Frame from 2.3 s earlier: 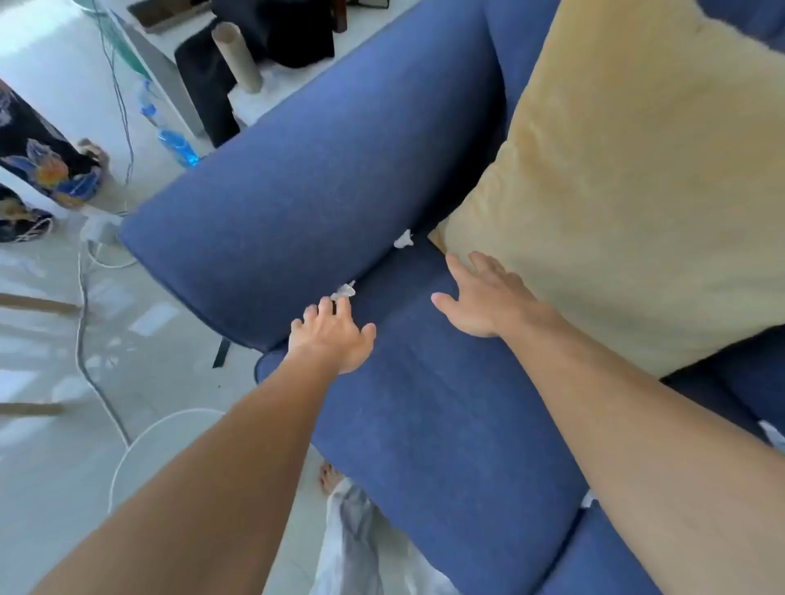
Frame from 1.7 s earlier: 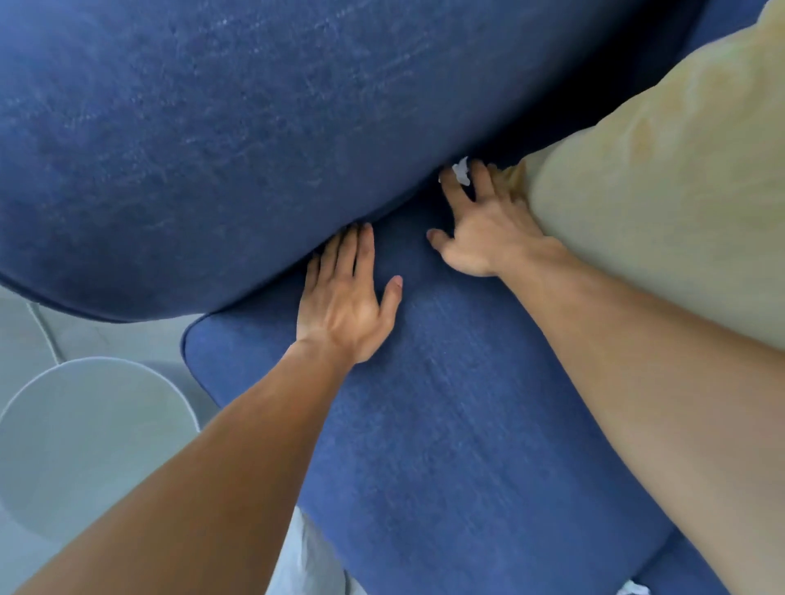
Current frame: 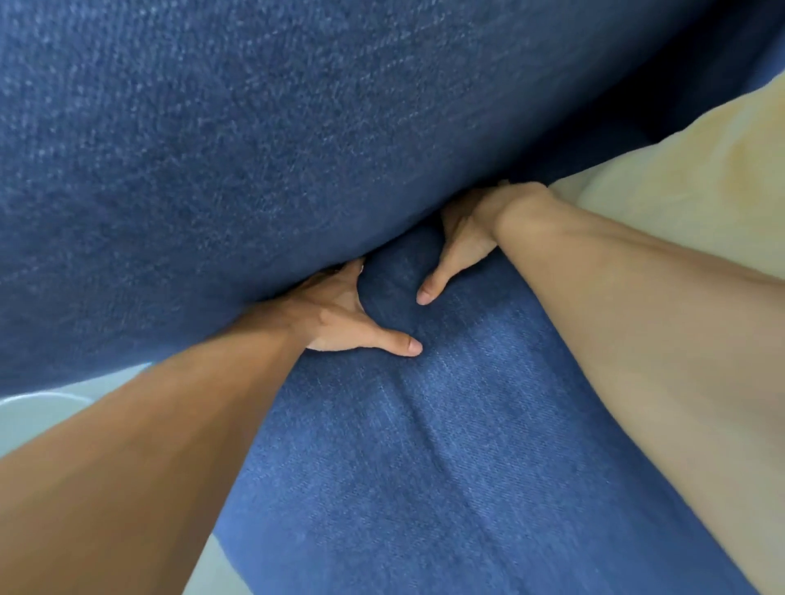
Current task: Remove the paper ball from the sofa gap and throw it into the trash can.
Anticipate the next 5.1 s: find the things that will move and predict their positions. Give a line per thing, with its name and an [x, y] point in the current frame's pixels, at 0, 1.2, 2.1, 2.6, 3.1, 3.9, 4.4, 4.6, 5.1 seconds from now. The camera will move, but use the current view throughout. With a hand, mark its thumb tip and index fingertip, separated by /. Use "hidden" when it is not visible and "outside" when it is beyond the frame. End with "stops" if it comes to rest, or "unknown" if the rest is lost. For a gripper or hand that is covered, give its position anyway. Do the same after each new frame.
small white paper ball: hidden hidden hidden hidden hidden hidden hidden [79, 535] [97, 544]

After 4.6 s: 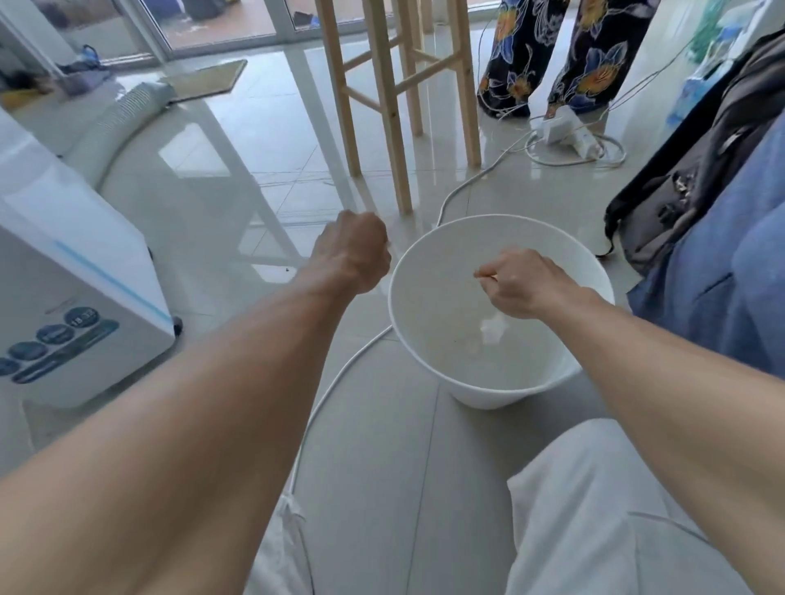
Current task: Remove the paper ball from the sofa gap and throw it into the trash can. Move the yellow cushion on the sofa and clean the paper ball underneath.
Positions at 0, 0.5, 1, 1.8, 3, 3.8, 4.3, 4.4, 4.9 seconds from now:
small white paper ball: [493, 329] [490, 350] hidden hidden hidden hidden hidden hidden hidden
left hand: [377, 243]/[378, 248] [444, 255]/[460, 253] [494, 346]/[481, 330] [498, 184]/[472, 156] unknown
right hand: [490, 278]/[482, 282] [545, 282]/[557, 243] [554, 289]/[565, 252] [572, 174]/[598, 130] unknown

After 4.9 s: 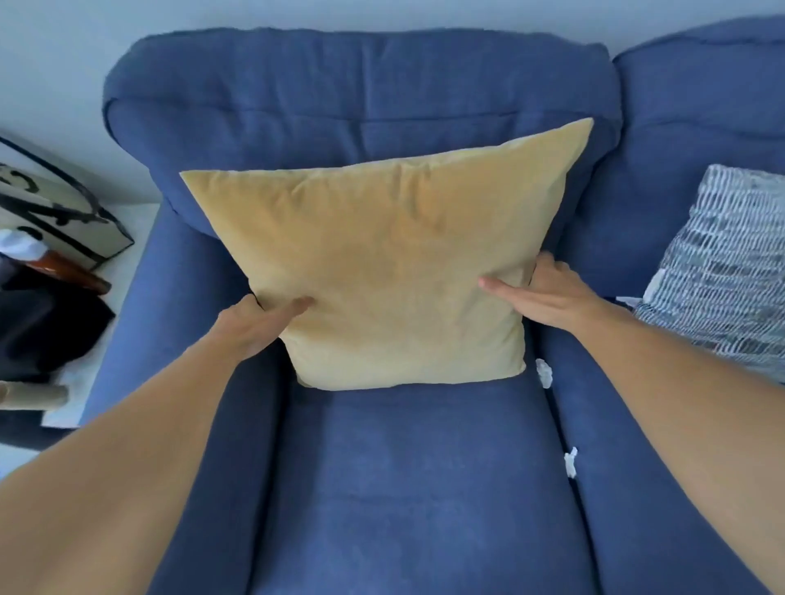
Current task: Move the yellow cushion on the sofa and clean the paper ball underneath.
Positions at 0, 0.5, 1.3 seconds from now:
yellow cushion: [399, 270] [403, 277] [422, 458]
left hand: [309, 297]/[269, 302] [334, 281]/[306, 274] [344, 418]/[301, 438]
right hand: [474, 277]/[532, 257] [453, 271]/[486, 259] [488, 408]/[506, 418]

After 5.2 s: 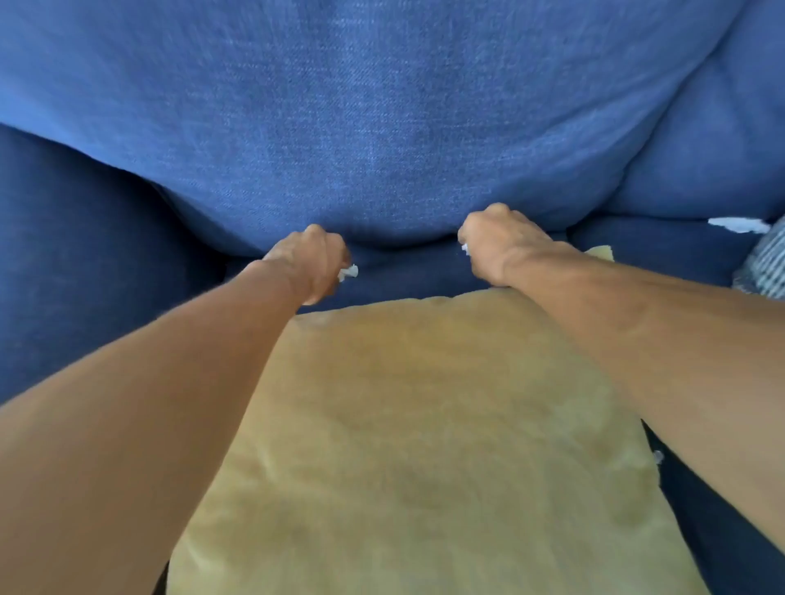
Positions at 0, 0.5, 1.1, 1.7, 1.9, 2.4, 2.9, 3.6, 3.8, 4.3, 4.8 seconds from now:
small white paper ball: [348, 271] outside hidden hidden hidden hidden hidden hidden hidden hidden hidden
small white paper ball: [465, 248] outside hidden hidden hidden hidden hidden hidden hidden hidden hidden
left hand: [331, 270]/[342, 259] outside unknown
right hand: [493, 251]/[475, 250] outside unknown

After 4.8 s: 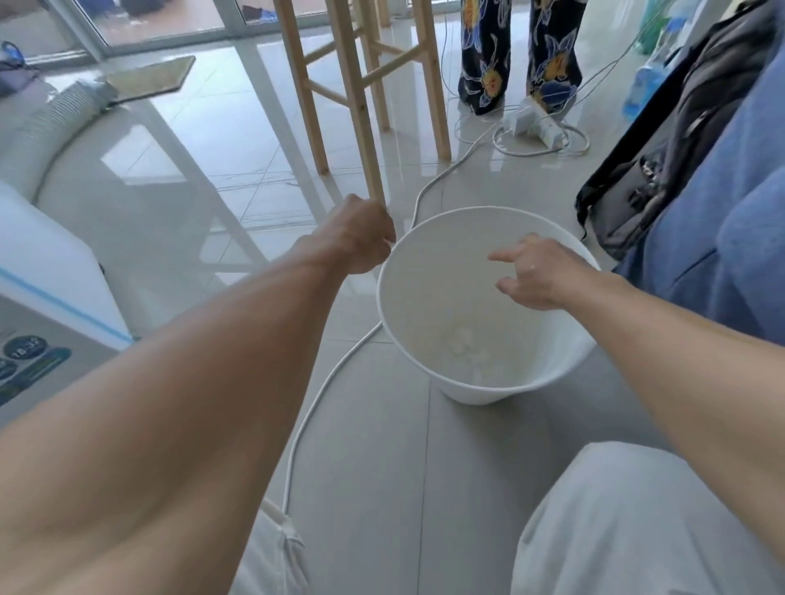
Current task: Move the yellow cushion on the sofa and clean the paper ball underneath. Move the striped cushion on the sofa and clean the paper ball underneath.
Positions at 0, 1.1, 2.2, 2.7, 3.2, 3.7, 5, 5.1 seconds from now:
left hand: [379, 236]/[397, 233] [494, 311]/[474, 306] [409, 69]/[370, 32] unknown
right hand: [497, 278]/[486, 250] [550, 288]/[563, 242] [559, 60]/outside unknown

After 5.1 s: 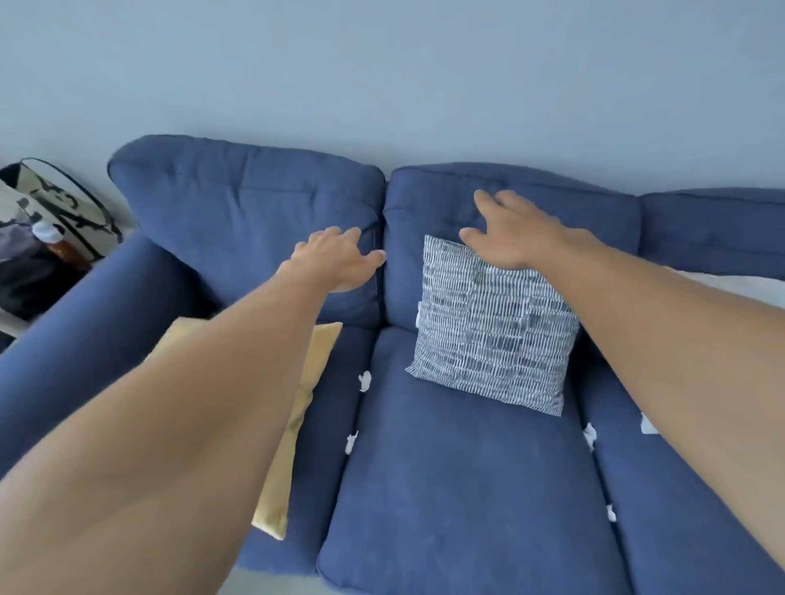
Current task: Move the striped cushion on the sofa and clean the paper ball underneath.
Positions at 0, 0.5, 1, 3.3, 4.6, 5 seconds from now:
small white paper ball: [351, 443] [351, 443] [351, 443] hidden [331, 403] [280, 307]
small white paper ball: [364, 382] [364, 382] [364, 382] [365, 398] [371, 353] [346, 265]
left hand: [382, 252]/[354, 240] [357, 374]/[337, 373] [370, 435]/[350, 435] [385, 429]/[367, 436] [329, 401]/[332, 406] [278, 299]/[280, 310]
right hand: [462, 225]/[480, 187] [375, 332]/[378, 308] [373, 397]/[370, 379] [365, 422]/[365, 403] [376, 344]/[369, 351] [359, 253]/[349, 260]

